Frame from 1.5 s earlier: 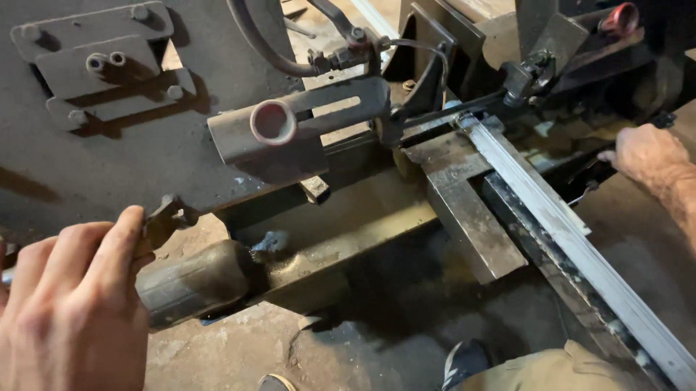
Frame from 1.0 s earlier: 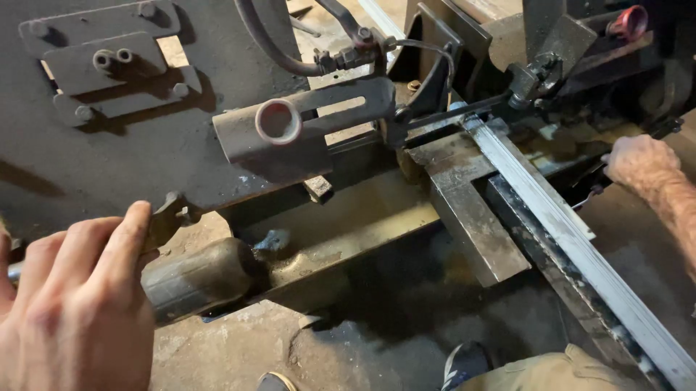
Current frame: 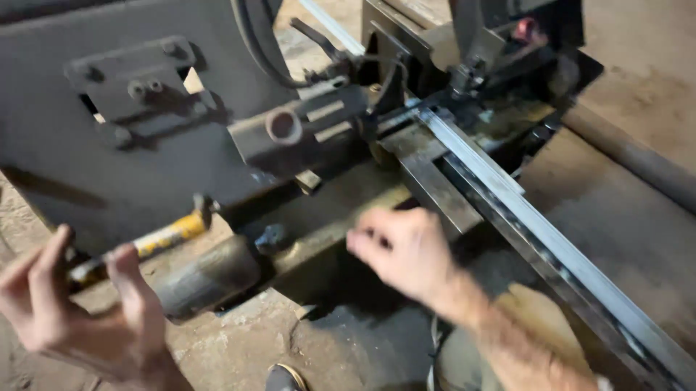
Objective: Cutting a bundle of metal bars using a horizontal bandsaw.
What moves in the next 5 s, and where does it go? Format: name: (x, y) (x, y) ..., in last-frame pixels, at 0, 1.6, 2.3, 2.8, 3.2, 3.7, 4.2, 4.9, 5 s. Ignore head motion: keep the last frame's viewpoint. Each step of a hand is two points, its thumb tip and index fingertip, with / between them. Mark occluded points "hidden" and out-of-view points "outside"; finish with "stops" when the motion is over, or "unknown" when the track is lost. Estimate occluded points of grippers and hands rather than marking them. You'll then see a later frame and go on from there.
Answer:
bandsaw arm with chipped yellow handle: (139, 249) (115, 238) hidden hidden hidden (130, 234) (136, 229) stops
left hand: (138, 247)/(82, 239) (61, 302)/(72, 250) unknown
right hand: (356, 237)/(368, 230) (395, 320)/(401, 297) (388, 320)/(394, 297) (366, 327)/(372, 305) (364, 318)/(369, 295) (371, 316)/(377, 292) stops

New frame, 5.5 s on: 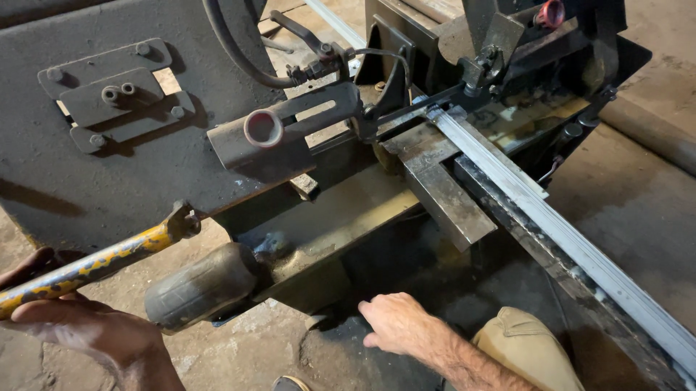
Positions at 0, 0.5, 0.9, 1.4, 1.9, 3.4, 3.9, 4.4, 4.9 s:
left hand: (42, 326)/(49, 276) (43, 328)/(49, 277) (38, 324)/(40, 277) (45, 323)/(50, 276) (77, 309)/(12, 320) (72, 289)/(9, 288) (110, 275)/(11, 283) (127, 264)/(23, 282) (121, 244)/(21, 273)

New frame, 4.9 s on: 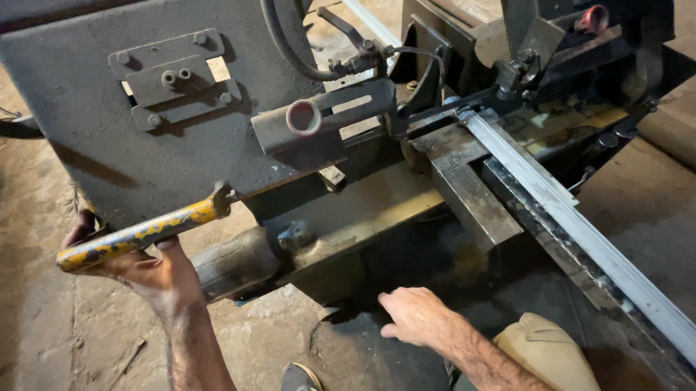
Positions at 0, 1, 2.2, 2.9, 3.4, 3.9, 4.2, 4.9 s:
bandsaw arm with chipped yellow handle: (141, 236) (139, 237) (185, 206) (159, 222) (150, 233) stops
left hand: (166, 217)/(84, 232) (166, 233)/(73, 254) (196, 216)/(146, 203) (173, 226)/(157, 235) (147, 238)/(169, 215) (145, 236)/(163, 216) stops
right hand: (386, 334)/(392, 310) (386, 333)/(392, 308) (389, 317)/(390, 290) (386, 326)/(392, 303) stops

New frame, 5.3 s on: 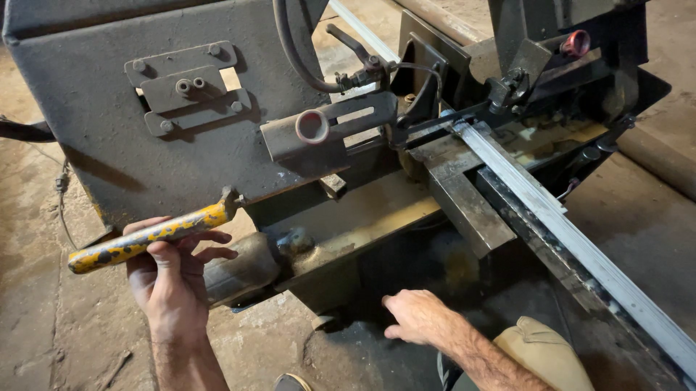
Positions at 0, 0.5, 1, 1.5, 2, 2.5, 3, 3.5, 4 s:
left hand: (153, 242)/(162, 220) (153, 245)/(163, 224) (152, 243)/(164, 224) (149, 244)/(160, 225) (147, 245)/(158, 228) (147, 245)/(159, 228) (145, 245)/(158, 234) stops

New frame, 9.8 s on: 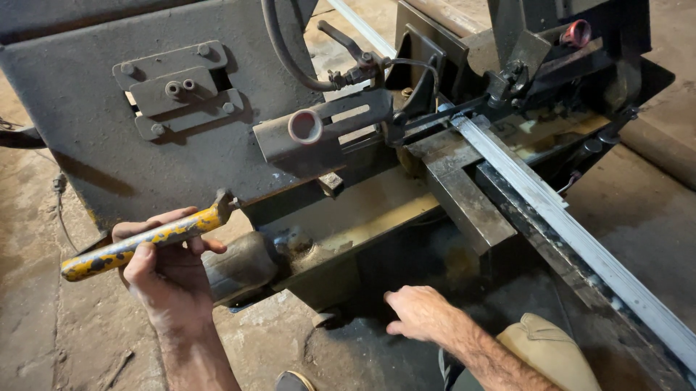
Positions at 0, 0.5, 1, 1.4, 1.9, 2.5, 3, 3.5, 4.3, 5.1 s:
left hand: (142, 242)/(155, 237) (143, 242)/(157, 237) (142, 242)/(156, 237) (142, 242)/(157, 238) (143, 240)/(153, 230) (147, 238)/(160, 233) (132, 249)/(150, 216) (124, 255)/(146, 220) (131, 251)/(152, 227) (152, 236)/(160, 231)

